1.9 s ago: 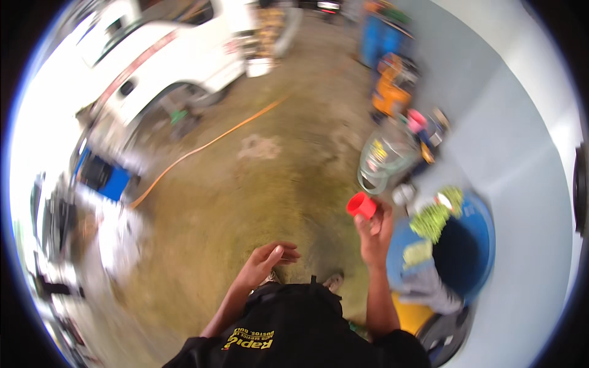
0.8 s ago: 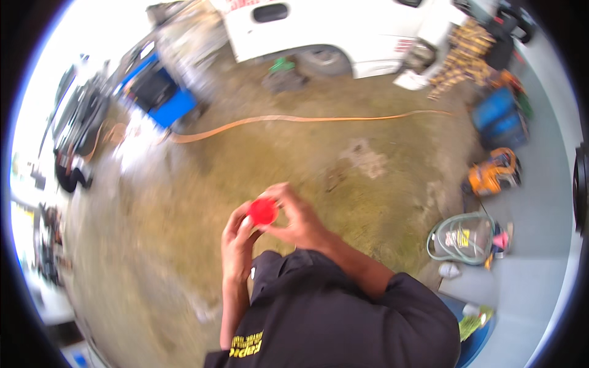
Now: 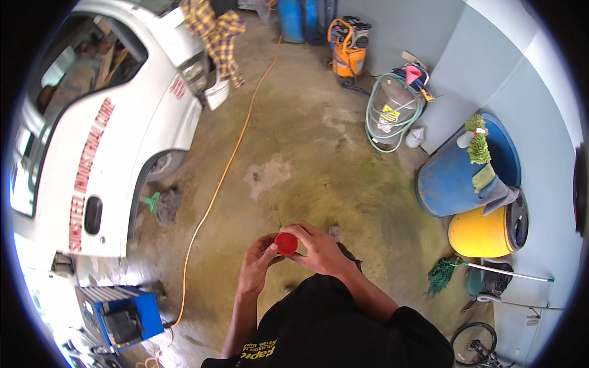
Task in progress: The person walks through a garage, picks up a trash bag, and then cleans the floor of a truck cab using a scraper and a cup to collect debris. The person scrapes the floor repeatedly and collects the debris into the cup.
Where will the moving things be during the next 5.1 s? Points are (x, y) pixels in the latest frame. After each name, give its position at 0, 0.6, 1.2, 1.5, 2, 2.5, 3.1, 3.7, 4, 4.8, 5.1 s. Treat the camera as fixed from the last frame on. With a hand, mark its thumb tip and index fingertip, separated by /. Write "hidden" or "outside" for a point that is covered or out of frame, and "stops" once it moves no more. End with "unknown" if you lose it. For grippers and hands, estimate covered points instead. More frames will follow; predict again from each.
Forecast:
small red plastic cup: (286, 244) (322, 107) (297, 26) (297, 9) (259, 8) outside (223, 0) (200, 2) (191, 5) (153, 25) (141, 35)
left hand: (274, 244)/(279, 235) (313, 107)/(313, 113) (292, 25)/(293, 31) (293, 8)/(294, 14) (256, 7)/(258, 10) outside outside/(222, 2) (198, 1)/(198, 4) (189, 4)/(189, 7) (153, 24)/(153, 26) (141, 34)/(141, 37)
right hand: (289, 254)/(285, 232) (326, 111)/(323, 93) (298, 26)/(297, 20) (297, 8)/(296, 4) (268, 1)/(265, 1) outside outside outside outside/(200, 1) (158, 19)/(157, 20) (146, 30)/(146, 32)

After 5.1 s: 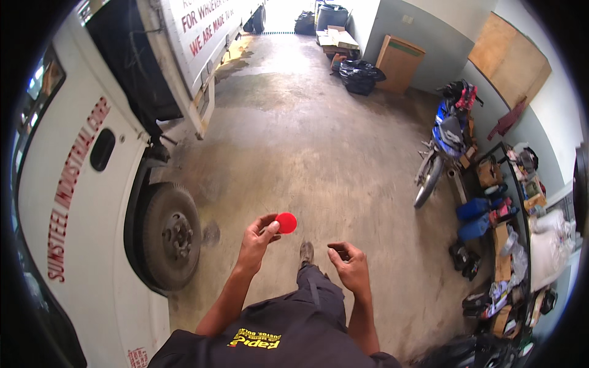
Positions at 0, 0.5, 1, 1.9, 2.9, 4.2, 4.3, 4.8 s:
small red plastic cup: (286, 224) (250, 132) (274, 46) (271, 22) (275, 8) (285, 0) outside (291, 1)
left hand: (277, 224)/(279, 218) (247, 127)/(247, 133) (271, 43)/(270, 47) (270, 20)/(268, 23) (273, 7)/(274, 9) outside/(283, 1) outside (290, 0)/(289, 2)
right hand: (331, 251)/(331, 247) (291, 105)/(291, 106) (301, 57)/(302, 58) (293, 21)/(294, 22) (299, 17)/(300, 18) (305, 11)/(311, 12) (305, 10)/(310, 11) (306, 15)/(311, 14)

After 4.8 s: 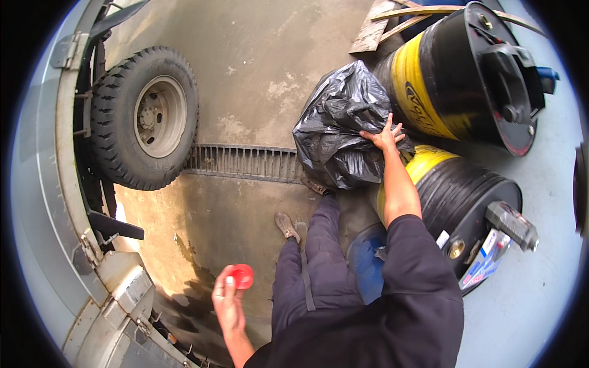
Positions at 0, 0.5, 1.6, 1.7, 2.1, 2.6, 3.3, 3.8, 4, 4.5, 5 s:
small red plastic cup: (240, 277) (246, 282) outside outside outside outside outside outside outside outside outside
black plastic trash bag: (345, 127) (342, 128) (230, 244) (231, 270) (235, 320) (246, 354) outside outside outside outside outside
left hand: (229, 278)/(231, 268) (234, 283)/(234, 274) outside outside outside outside outside outside outside outside outside
right hand: (361, 135)/(392, 113) (357, 137)/(356, 140) (225, 283)/(223, 273) (221, 309)/(217, 299) (233, 346)/(230, 342) outside outside outside outside outside outside

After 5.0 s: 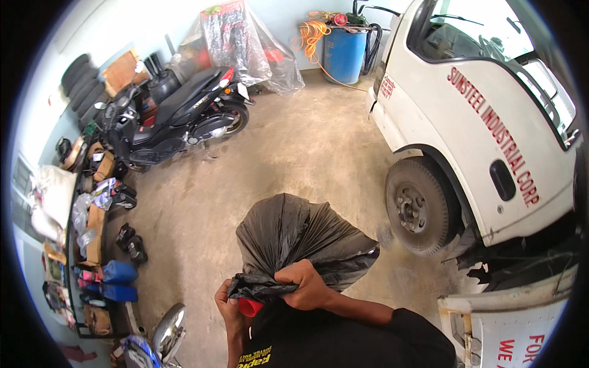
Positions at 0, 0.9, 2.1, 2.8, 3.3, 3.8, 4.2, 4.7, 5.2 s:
small red plastic cup: (249, 306) (277, 62) (361, 27) (404, 28) (431, 39) (451, 51) (470, 57) (490, 75) (509, 94)
black plastic trash bag: (299, 243) (297, 52) (377, 30) (416, 33) (440, 44) (456, 56) (476, 65) (494, 81) (508, 102)
left hand: (234, 299)/(242, 281) (274, 57)/(276, 63) (362, 25)/(363, 28) (406, 27)/(407, 30) (432, 38)/(432, 40) (452, 51)/(452, 52) (471, 57)/(471, 59) (491, 75)/(490, 77) (510, 94)/(510, 96)
right hand: (282, 289)/(288, 283) (298, 62)/(305, 60) (370, 32)/(373, 32) (409, 34)/(410, 34) (435, 44)/(436, 44) (453, 56)/(454, 55) (467, 61)/(467, 61) (488, 78)/(489, 78) (502, 93)/(503, 94)

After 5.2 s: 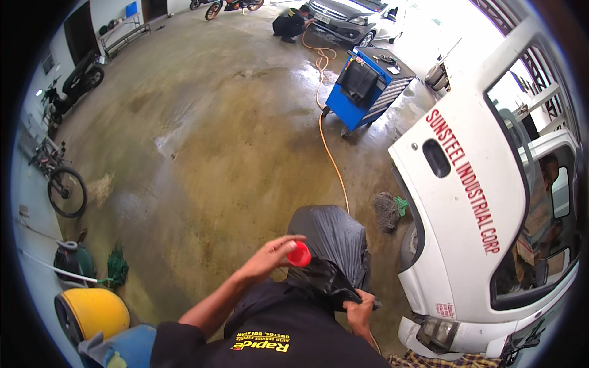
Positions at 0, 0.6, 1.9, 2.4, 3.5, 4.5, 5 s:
small red plastic cup: (298, 254) hidden hidden hidden hidden (420, 208) (414, 181)
black plastic trash bag: (331, 248) (343, 149) (383, 151) (390, 169) (425, 195) (433, 232) (418, 233)
white truck cab door: (479, 198) (479, 202) (432, 292) (382, 338) (455, 308) stops
left hand: (294, 243)/(304, 241) (407, 110)/(409, 109) (376, 148)/(377, 154) (320, 189)/(324, 194) (423, 176)/(420, 177) (423, 219)/(418, 215) (415, 194)/(411, 189)
right hand: (347, 301)/(351, 298) (351, 175)/(350, 173) (365, 142)/(366, 144) (372, 151)/(374, 156) (412, 189)/(412, 190) (426, 231)/(431, 230) (410, 246)/(407, 248)

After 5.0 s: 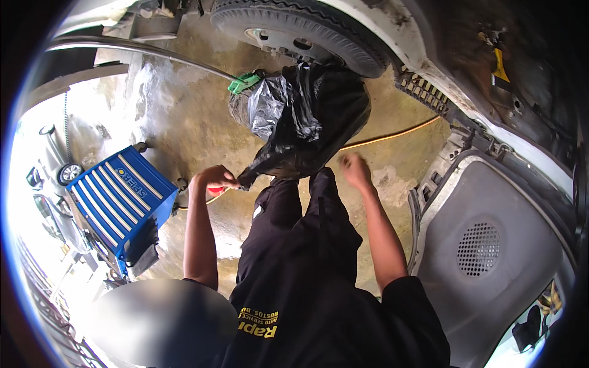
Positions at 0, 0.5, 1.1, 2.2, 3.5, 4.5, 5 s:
small red plastic cup: (216, 190) (292, 169) (217, 171) (173, 153) (203, 146) (256, 147) (261, 132)
black plastic trash bag: (308, 118) (299, 117) (274, 141) (259, 123) (259, 121) (275, 139) (274, 135)
left hand: (239, 178)/(231, 178) (303, 144)/(301, 151) (217, 144)/(227, 143) (175, 129)/(176, 132) (196, 122)/(192, 116) (254, 135)/(251, 134) (237, 128)/(234, 126)
right hand: (343, 160)/(346, 160) (327, 148)/(331, 152) (312, 169)/(328, 180) (348, 98)/(362, 97) (295, 119)/(286, 111) (287, 126)/(291, 118) (278, 123)/(289, 112)

